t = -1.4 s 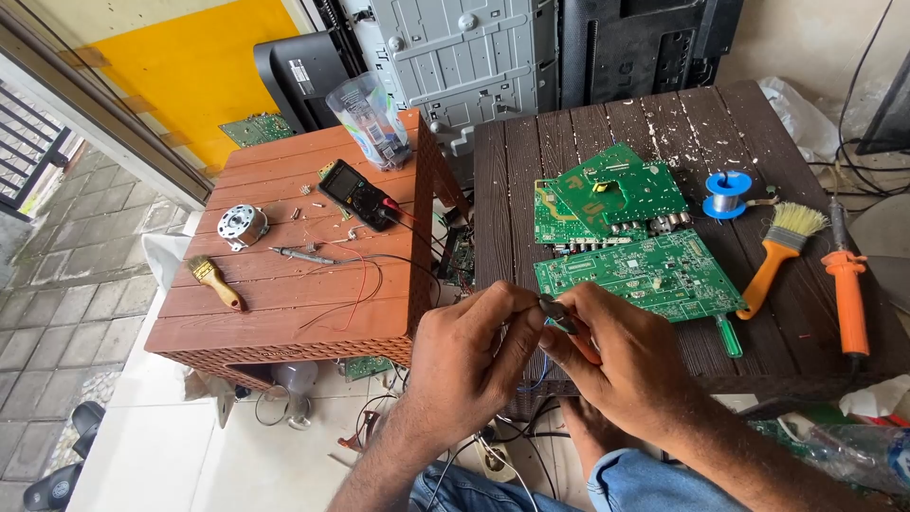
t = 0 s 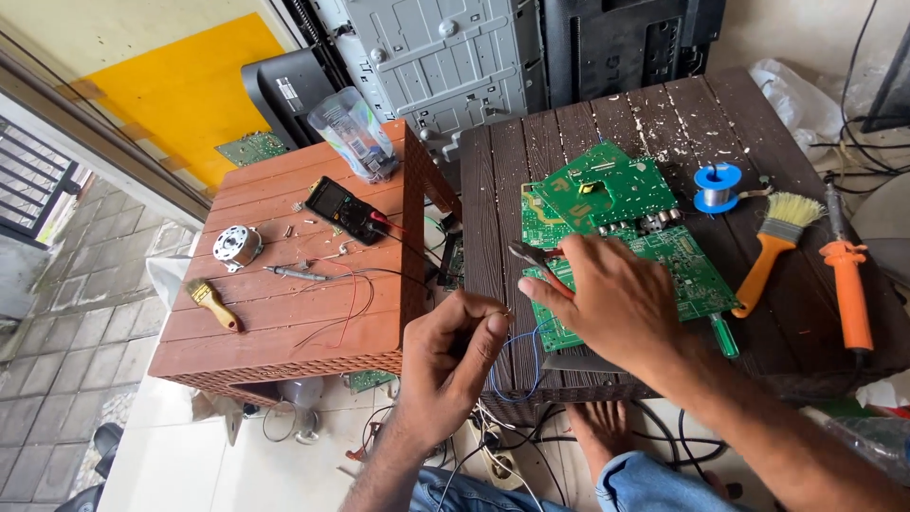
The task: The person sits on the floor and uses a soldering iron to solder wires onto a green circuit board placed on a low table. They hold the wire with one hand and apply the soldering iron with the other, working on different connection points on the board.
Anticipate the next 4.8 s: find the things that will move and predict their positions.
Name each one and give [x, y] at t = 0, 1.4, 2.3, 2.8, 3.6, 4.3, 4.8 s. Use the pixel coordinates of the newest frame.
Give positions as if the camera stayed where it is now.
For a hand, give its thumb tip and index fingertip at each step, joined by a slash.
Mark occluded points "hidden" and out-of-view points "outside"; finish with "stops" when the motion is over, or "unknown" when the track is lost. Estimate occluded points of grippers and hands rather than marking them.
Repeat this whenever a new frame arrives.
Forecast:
orange-handled soldering iron: [845, 262] [845, 262] [845, 262] [845, 262] [845, 262] [862, 268] [820, 272]
orange-handled cutting pliers: [542, 263] [486, 239] stops
short white wire: hidden hidden hidden [456, 337] [462, 243] [523, 238] [532, 240]
left hand: [501, 318]/[503, 334] [527, 299]/[525, 246] [536, 294]/[538, 289] [447, 286]/[456, 281] [525, 265]/[531, 264] [594, 278]/[594, 267] [600, 286]/[603, 277]
right hand: [527, 285]/[575, 269] [531, 283]/[543, 295] [877, 240]/[882, 250] [778, 334]/[762, 320] [880, 326]/[811, 299] outside/[872, 314] unknown

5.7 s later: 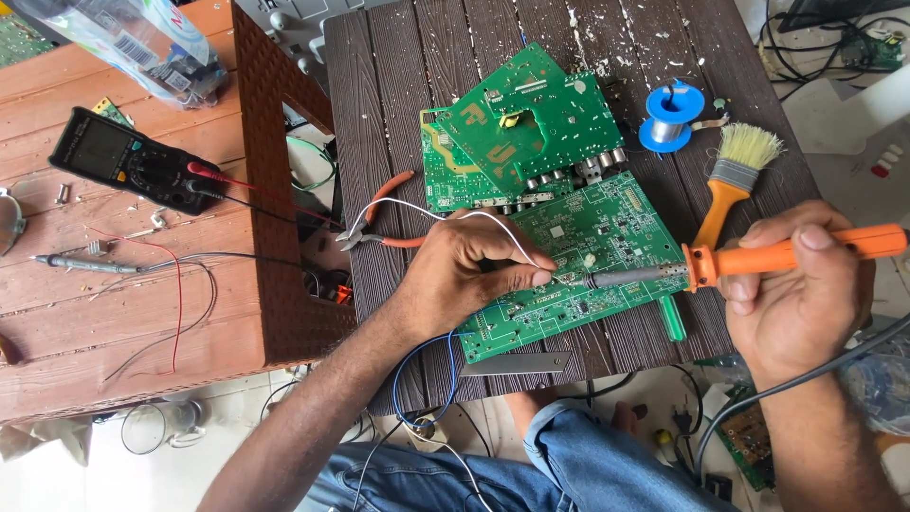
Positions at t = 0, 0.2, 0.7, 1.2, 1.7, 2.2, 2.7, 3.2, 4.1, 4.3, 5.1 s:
right hand: [804, 237]/[768, 251] [806, 236]/[771, 250] [796, 234]/[765, 249] [787, 233]/[757, 249] [780, 230]/[756, 248] [775, 227]/[757, 246] [804, 227]/[766, 243] [781, 233]/[754, 250] [774, 237]/[758, 253] [774, 239]/[761, 252] [804, 229]/[774, 249]

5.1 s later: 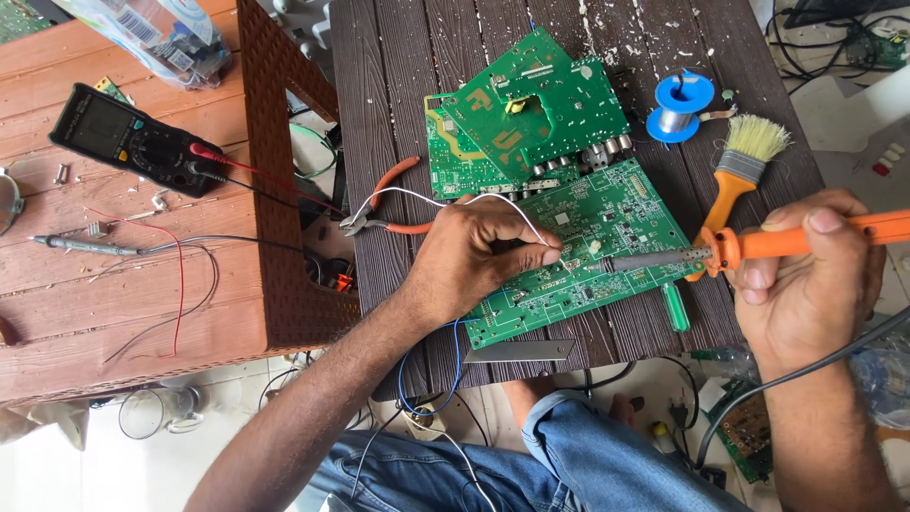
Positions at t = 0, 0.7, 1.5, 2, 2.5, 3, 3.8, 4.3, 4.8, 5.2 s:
orange-handled soldering iron: [728, 249] [712, 253] [710, 253] [718, 254] [720, 251] [726, 249] [715, 252] stops
left hand: [559, 259]/[560, 248] [563, 257]/[564, 247] [567, 257]/[563, 250] [572, 255]/[564, 249] [574, 255]/[569, 251] [572, 262]/[569, 255] [580, 254]/[566, 251] stops
right hand: [814, 219]/[782, 239] [793, 224]/[771, 243] [789, 225]/[763, 242] [803, 226]/[780, 242] [805, 220]/[777, 239] [816, 219]/[783, 239] [795, 221]/[774, 237] [803, 222]/[775, 239] [791, 220]/[770, 238] [788, 216]/[768, 237]

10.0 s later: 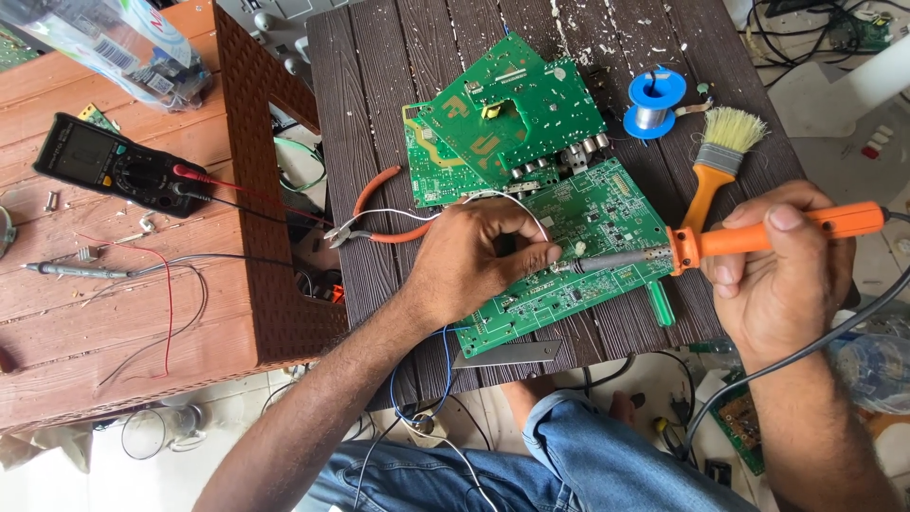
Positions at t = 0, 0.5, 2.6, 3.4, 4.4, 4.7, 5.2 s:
orange-handled soldering iron: [694, 246] [695, 249] [738, 172] [749, 223] [778, 217] [756, 296] [548, 444]
left hand: [561, 251]/[544, 250] [561, 251]/[544, 252] [473, 446]/[481, 442] [507, 357]/[504, 375] [508, 397]/[512, 381] outside outside
right hand: [775, 214]/[746, 234] [776, 215]/[747, 232] [794, 196]/[780, 222] [860, 195]/[795, 210] outside/[831, 207] [786, 448]/[816, 370] outside

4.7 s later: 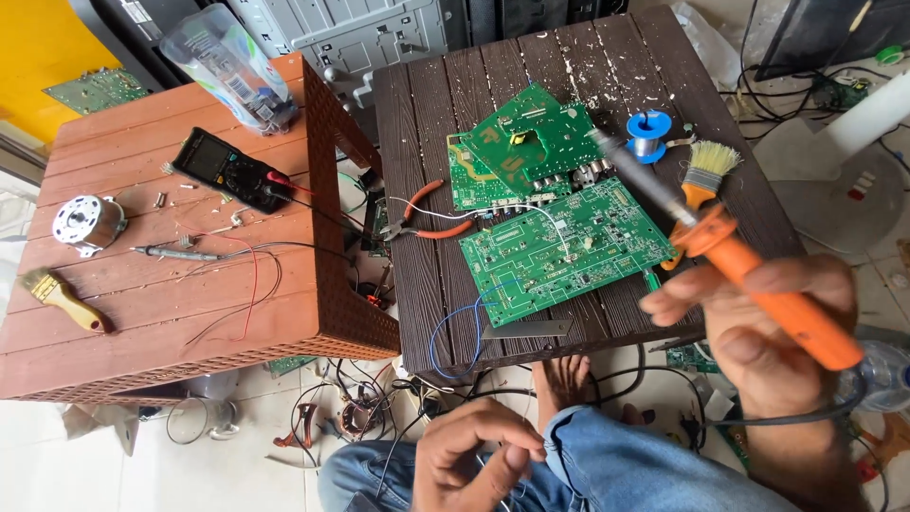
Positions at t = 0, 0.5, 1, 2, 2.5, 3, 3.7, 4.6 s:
orange-handled soldering iron: [711, 239] [564, 334] [569, 337] [726, 231] [680, 216] [674, 213] stops
thin pale wire: hidden [535, 476] [532, 482] [391, 308] [457, 270] [478, 272] stops
left hand: [527, 445]/[543, 450] [528, 441]/[538, 438] [528, 437]/[535, 439] [471, 249]/[474, 244] [549, 238]/[548, 227] [557, 246]/[564, 231] [558, 250]/[566, 241] [557, 250]/[567, 239]
right hand: [738, 346]/[755, 287] [564, 393]/[592, 377] [577, 405]/[592, 380] [812, 254]/[772, 211] [746, 167]/[714, 200] [732, 161]/[700, 195] stops

